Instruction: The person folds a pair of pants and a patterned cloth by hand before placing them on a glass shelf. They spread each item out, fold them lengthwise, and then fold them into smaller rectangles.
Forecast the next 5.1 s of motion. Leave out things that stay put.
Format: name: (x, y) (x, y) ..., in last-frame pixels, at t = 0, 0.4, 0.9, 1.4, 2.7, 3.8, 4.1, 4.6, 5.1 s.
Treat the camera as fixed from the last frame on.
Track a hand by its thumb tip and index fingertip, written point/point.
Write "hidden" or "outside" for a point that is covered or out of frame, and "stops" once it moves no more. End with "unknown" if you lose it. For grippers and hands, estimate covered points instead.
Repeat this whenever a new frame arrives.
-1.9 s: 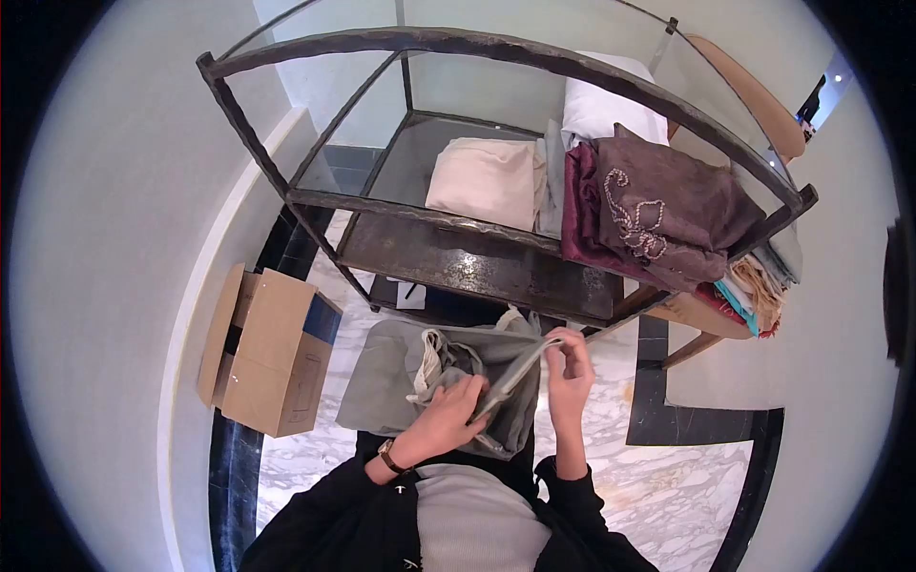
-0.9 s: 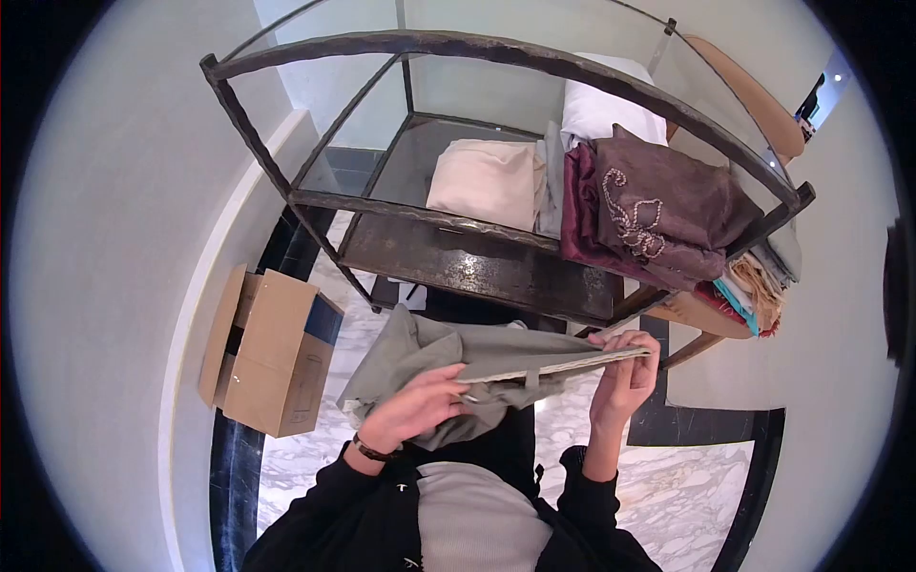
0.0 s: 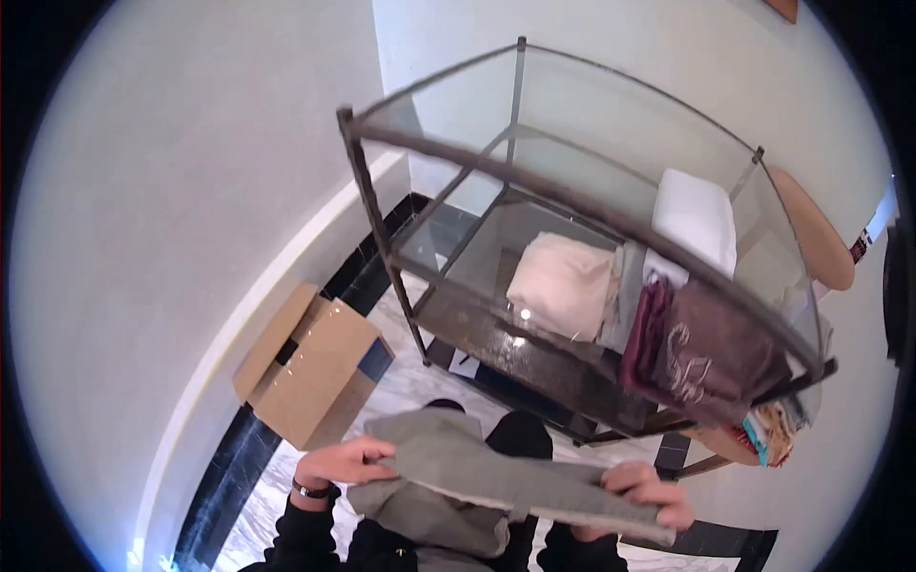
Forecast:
gray-green garment with lace trim: (465, 483) (443, 500) hidden hidden hidden hidden hidden hidden hidden
left hand: (391, 476)/(406, 468) (365, 478)/(405, 467) unknown

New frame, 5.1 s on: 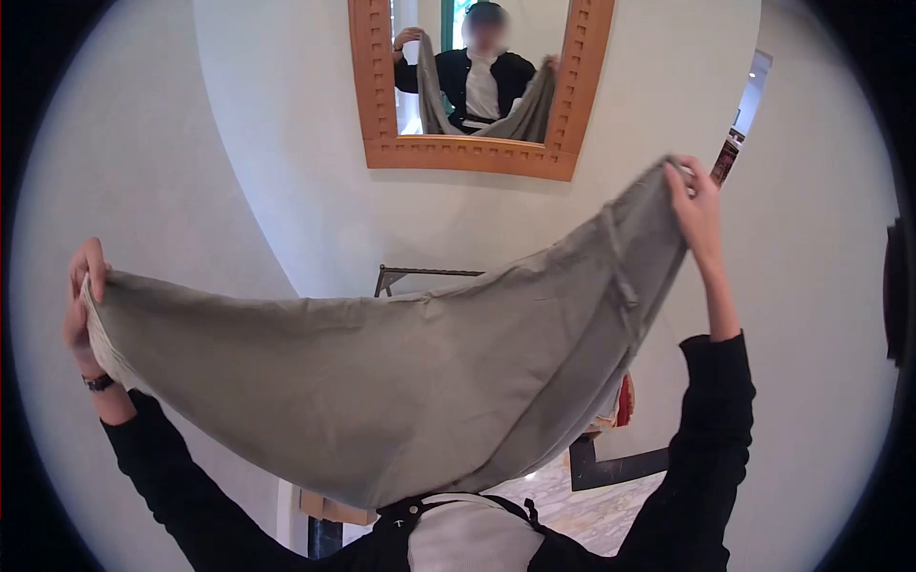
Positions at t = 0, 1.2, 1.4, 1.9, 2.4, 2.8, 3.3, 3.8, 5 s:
gray-green garment with lace trim: (422, 379) (459, 370) (446, 380) (484, 344) (378, 353) (247, 362) (183, 377) (152, 367) (280, 396)
left hand: (75, 300)/(96, 287) (467, 290)/(464, 286) (458, 298)/(456, 293) (384, 486)/(376, 461) (229, 482)/(196, 471) unknown
right hand: (668, 167)/(672, 159) (491, 310)/(491, 289) (470, 316)/(477, 286) (589, 200)/(587, 182) (583, 152)/(574, 141) (418, 108)/(415, 96) (256, 96)/(277, 85) (243, 100)/(261, 91) (227, 164)/(232, 164)

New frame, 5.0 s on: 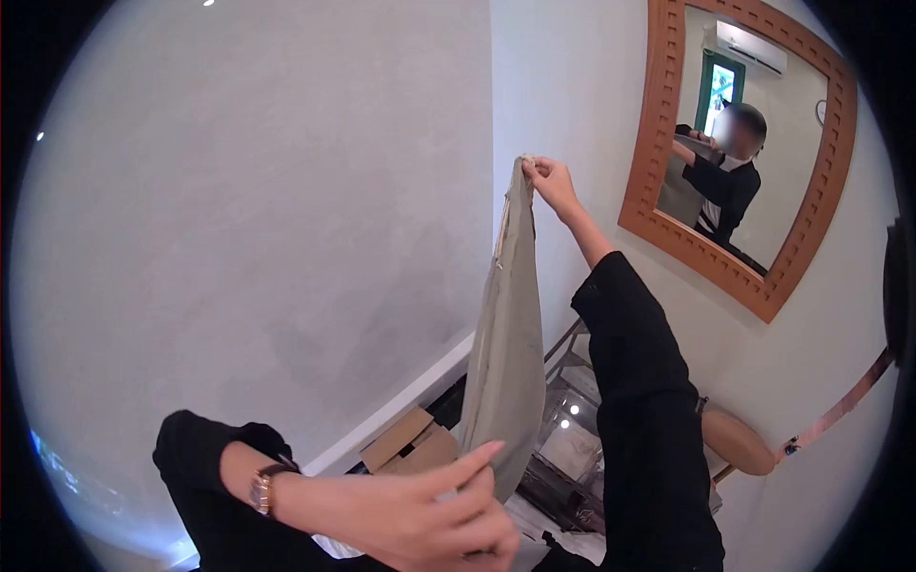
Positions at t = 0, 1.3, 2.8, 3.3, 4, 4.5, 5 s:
gray-green garment with lace trim: (504, 357) (366, 366) (367, 285) (385, 258) (514, 227) (690, 389) (722, 467)
left hand: (472, 532)/(485, 529) (379, 272)/(348, 263) (244, 209)/(229, 185) (266, 149)/(257, 132) (467, 63)/(462, 66) (863, 322)/(860, 319) unknown
right hand: (522, 163)/(522, 165) (394, 256)/(382, 254) (463, 133)/(456, 130) (458, 95)/(459, 94) (650, 79)/(634, 84) (863, 276)/(853, 260) unknown

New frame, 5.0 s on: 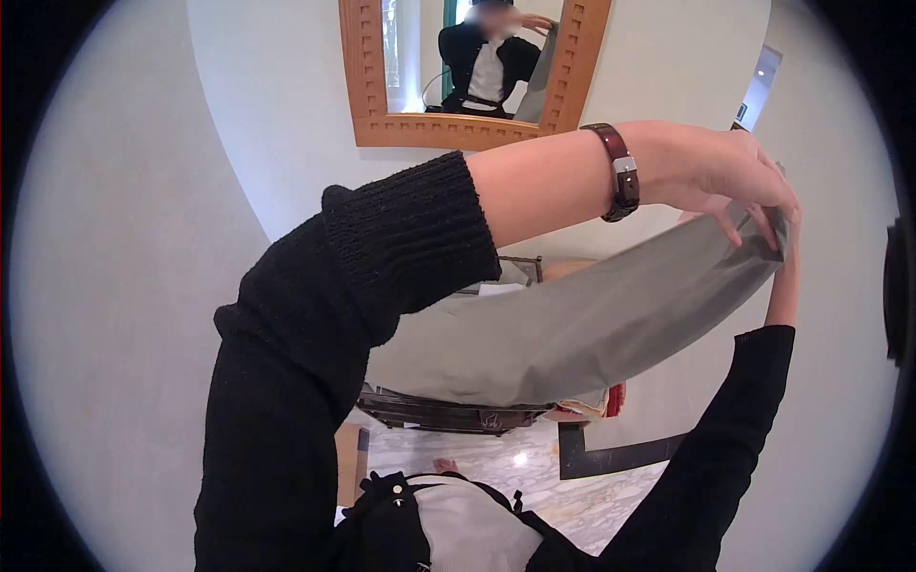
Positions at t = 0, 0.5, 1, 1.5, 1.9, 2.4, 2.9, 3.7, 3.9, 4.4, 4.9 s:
gray-green garment with lace trim: (572, 329) (532, 348) (442, 331) (450, 332) (440, 338) (421, 355) (440, 357) stops
left hand: (802, 220)/(794, 230) (561, 254)/(560, 266) (353, 345)/(353, 340) (384, 343)/(375, 327) (416, 339)/(407, 320) (327, 361)/(325, 359) (337, 365)/(330, 360) (420, 409)/(420, 369) (421, 408)/(421, 369) unknown
right hand: (782, 182)/(765, 175) (629, 156)/(619, 155) (410, 220)/(415, 226) (448, 221)/(444, 223) (471, 212)/(465, 213) (421, 333)/(422, 312) (539, 381)/(561, 373) (539, 419)/(553, 391) (542, 420)/(557, 400) (540, 432)/(549, 423) (545, 405)/(542, 409)

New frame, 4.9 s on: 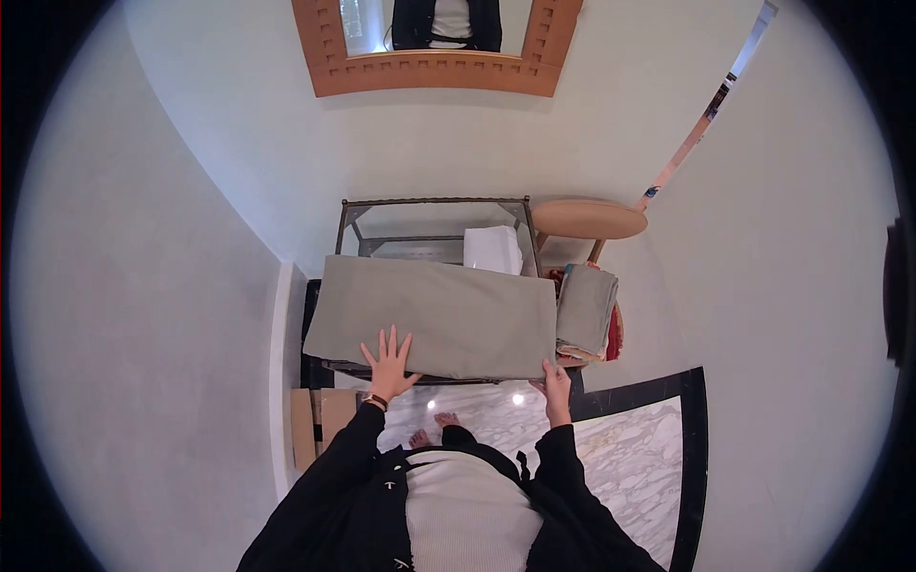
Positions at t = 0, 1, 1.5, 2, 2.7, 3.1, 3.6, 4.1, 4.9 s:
gray-green garment with lace trim: (434, 317) (478, 227) (476, 195) (441, 306) (438, 314) (429, 317) (381, 311) (381, 305) (383, 313)
left hand: (419, 377)/(407, 332) (487, 148)/(499, 148) (330, 131)/(368, 113) (301, 296)/(318, 282) (401, 355)/(395, 329) (402, 349)/(393, 330) (326, 310)/(358, 300) (333, 339)/(335, 327) (339, 342)/(338, 317)
right hand: (546, 360)/(543, 364) (444, 366)/(425, 367) (569, 284)/(543, 262) (560, 294)/(534, 284) (555, 280)/(529, 272) (558, 271)/(538, 270) (359, 286)/(374, 268) (405, 335)/(405, 305) (404, 300)/(414, 272)

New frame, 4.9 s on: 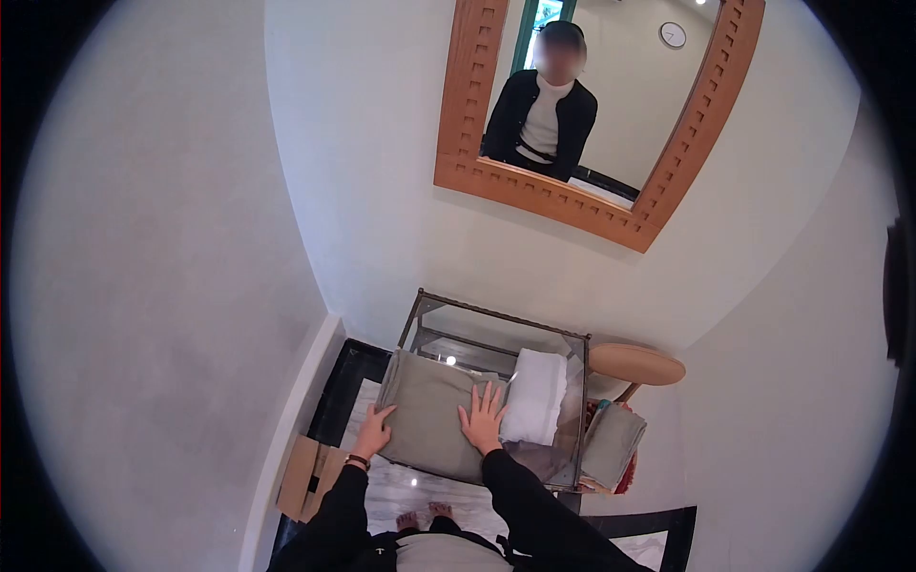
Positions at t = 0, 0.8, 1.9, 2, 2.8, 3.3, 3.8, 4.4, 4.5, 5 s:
gray-green garment with lace trim: (437, 415) (437, 414) (434, 418) (434, 418) (434, 418) (436, 418) (470, 414) (473, 406) (467, 408) (465, 411)
left hand: (387, 428)/(393, 405) (403, 434)/(400, 410) (430, 492)/(442, 473) (426, 496)/(437, 476) (430, 498)/(436, 485) (420, 456)/(423, 431) (460, 425)/(463, 401) (451, 398)/(454, 394) (437, 390)/(445, 389) (438, 419)/(444, 397)
right hand: (461, 408)/(477, 386) (480, 450)/(491, 435) (375, 530)/(364, 506) (373, 535)/(360, 511) (388, 546)/(375, 524) (486, 452)/(505, 439) (511, 416)/(516, 406) (456, 412)/(471, 386) (447, 425)/(452, 401) (456, 398)/(462, 375)

